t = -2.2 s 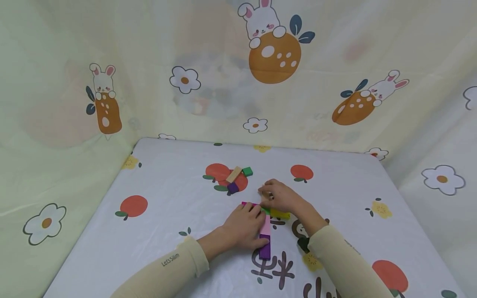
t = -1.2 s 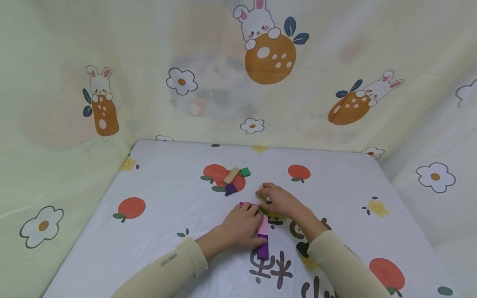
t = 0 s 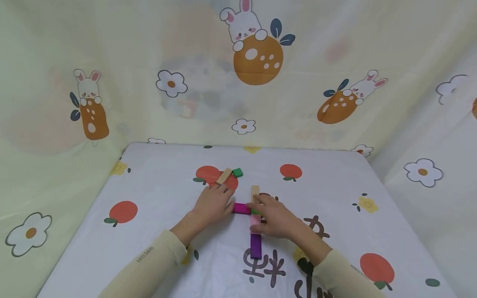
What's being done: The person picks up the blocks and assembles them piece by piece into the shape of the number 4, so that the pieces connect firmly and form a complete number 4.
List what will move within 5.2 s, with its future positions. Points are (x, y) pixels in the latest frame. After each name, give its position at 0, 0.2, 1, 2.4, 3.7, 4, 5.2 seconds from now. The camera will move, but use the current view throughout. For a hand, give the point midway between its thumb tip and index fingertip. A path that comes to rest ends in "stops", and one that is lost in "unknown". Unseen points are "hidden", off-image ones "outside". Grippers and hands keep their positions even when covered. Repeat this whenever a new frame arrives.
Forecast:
small dark purple cube: (227, 191) (227, 191) (226, 191) (228, 201) (228, 206) (228, 206) (226, 202)
left hand: (240, 196) (235, 193) (234, 192) (235, 201) (236, 205) (236, 205) (241, 219)

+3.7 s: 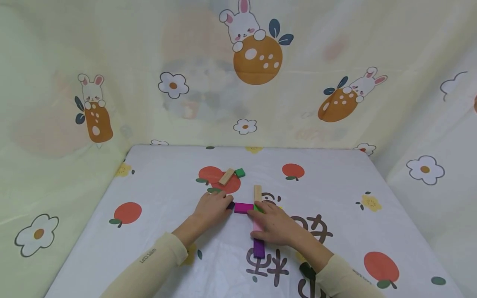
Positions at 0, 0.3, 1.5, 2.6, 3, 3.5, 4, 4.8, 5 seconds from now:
left hand: (238, 205) (238, 205) (244, 218) stops

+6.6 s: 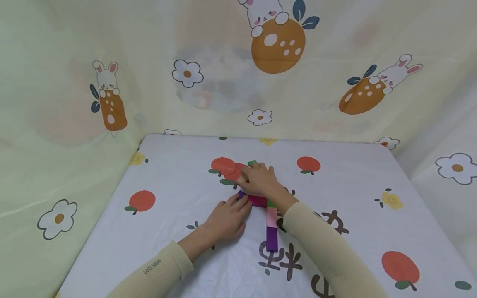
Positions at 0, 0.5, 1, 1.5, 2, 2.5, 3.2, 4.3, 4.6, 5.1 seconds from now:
long plain wooden block: (241, 179) (245, 181) (247, 186) (247, 187) (247, 187) (247, 188) (248, 186) stops
right hand: (249, 175) (252, 178) (253, 183) (253, 185) (254, 186) (255, 184) (258, 178) (260, 166) stops

